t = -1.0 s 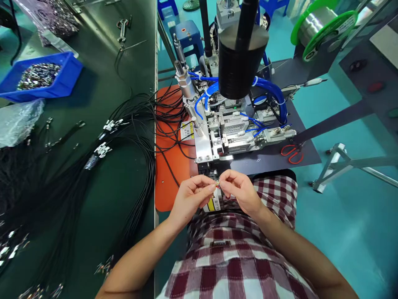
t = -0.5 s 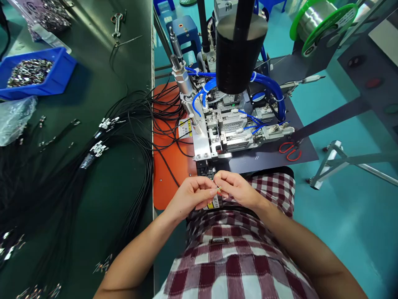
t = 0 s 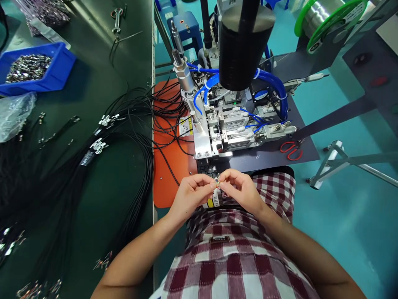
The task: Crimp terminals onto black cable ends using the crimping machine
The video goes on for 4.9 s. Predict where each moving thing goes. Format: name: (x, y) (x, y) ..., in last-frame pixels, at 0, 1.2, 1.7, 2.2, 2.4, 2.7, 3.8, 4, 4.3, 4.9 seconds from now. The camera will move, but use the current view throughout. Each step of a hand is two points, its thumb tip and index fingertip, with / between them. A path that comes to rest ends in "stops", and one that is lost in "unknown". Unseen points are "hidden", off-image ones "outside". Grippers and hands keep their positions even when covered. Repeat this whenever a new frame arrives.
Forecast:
left hand: (218, 183)/(215, 189) (204, 176)/(209, 175) (202, 175)/(211, 169) stops
right hand: (219, 182)/(220, 183) (218, 169)/(221, 174) (216, 166)/(219, 170) (216, 165)/(219, 171) (217, 166)/(218, 171) (217, 167)/(218, 170) (216, 165)/(217, 168) (218, 165)/(218, 169) (217, 166)/(218, 171) (216, 167)/(219, 173)

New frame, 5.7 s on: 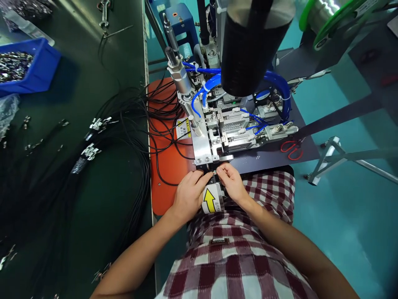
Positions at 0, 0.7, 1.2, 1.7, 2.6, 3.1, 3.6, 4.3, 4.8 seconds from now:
black cable with terminal end: (159, 171) (162, 170) (172, 150) stops
left hand: (205, 183)/(213, 173) (191, 194)/(192, 177) (157, 184)/(171, 176) unknown
right hand: (217, 167)/(220, 174) (222, 165)/(221, 173) (243, 172)/(239, 180) (226, 186)/(226, 192) (221, 189)/(218, 191) (219, 186)/(222, 193) (214, 191)/(215, 195) (218, 183)/(216, 185) (218, 185)/(220, 190)

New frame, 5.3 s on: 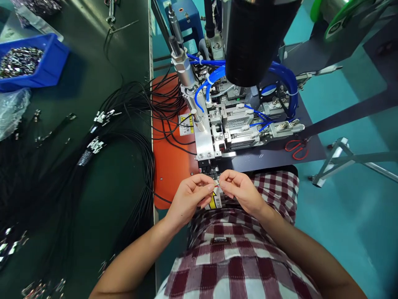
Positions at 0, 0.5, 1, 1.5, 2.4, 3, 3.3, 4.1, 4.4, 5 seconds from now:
left hand: (215, 184)/(214, 187) (215, 183)/(213, 186) (215, 185)/(213, 189) (220, 193)/(217, 194) (218, 195)/(213, 192) (219, 192)/(213, 195) (218, 191)/(212, 192) (217, 188)/(212, 191) (216, 187)/(211, 189) (214, 184)/(211, 188)

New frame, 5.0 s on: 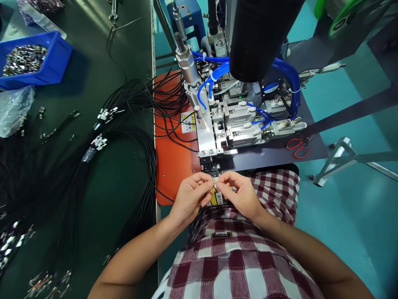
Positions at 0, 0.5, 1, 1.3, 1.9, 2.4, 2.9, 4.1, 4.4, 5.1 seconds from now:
black cable with terminal end: (165, 197) (165, 197) (166, 198) (165, 190) (166, 186) stops
left hand: (216, 180)/(213, 184) (217, 181)/(213, 185) (216, 179)/(214, 183) (209, 173)/(214, 171) (208, 172)/(216, 168) stops
right hand: (217, 183)/(219, 185) (219, 180)/(219, 185) (218, 178)/(222, 184) (221, 166)/(224, 171) (221, 163)/(223, 167) stops

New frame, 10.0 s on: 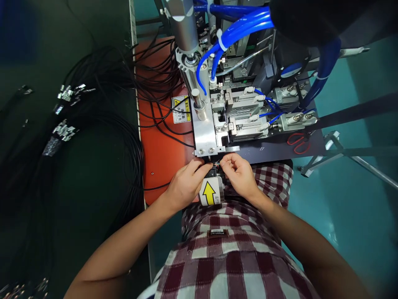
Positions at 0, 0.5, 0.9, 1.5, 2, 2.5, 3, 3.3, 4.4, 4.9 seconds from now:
black cable with terminal end: (157, 188) (157, 188) (157, 188) (158, 188) (157, 188) (157, 189) (158, 188) (159, 189) (149, 142) (160, 167)
left hand: (204, 173)/(213, 165) (204, 172)/(213, 165) (203, 172)/(212, 166) (201, 181)/(211, 165) (204, 179)/(211, 165) (204, 176)/(213, 165) (203, 176)/(213, 166) (205, 174)/(213, 164) (180, 159)/(187, 143) (133, 212)/(149, 212)
right hand: (221, 162)/(221, 166) (221, 161)/(221, 166) (219, 160)/(220, 165) (222, 165)/(221, 170) (223, 167)/(222, 172) (221, 159)/(222, 168) (219, 158)/(222, 167) (220, 158)/(221, 166) (240, 165)/(235, 172) (249, 169)/(248, 178)

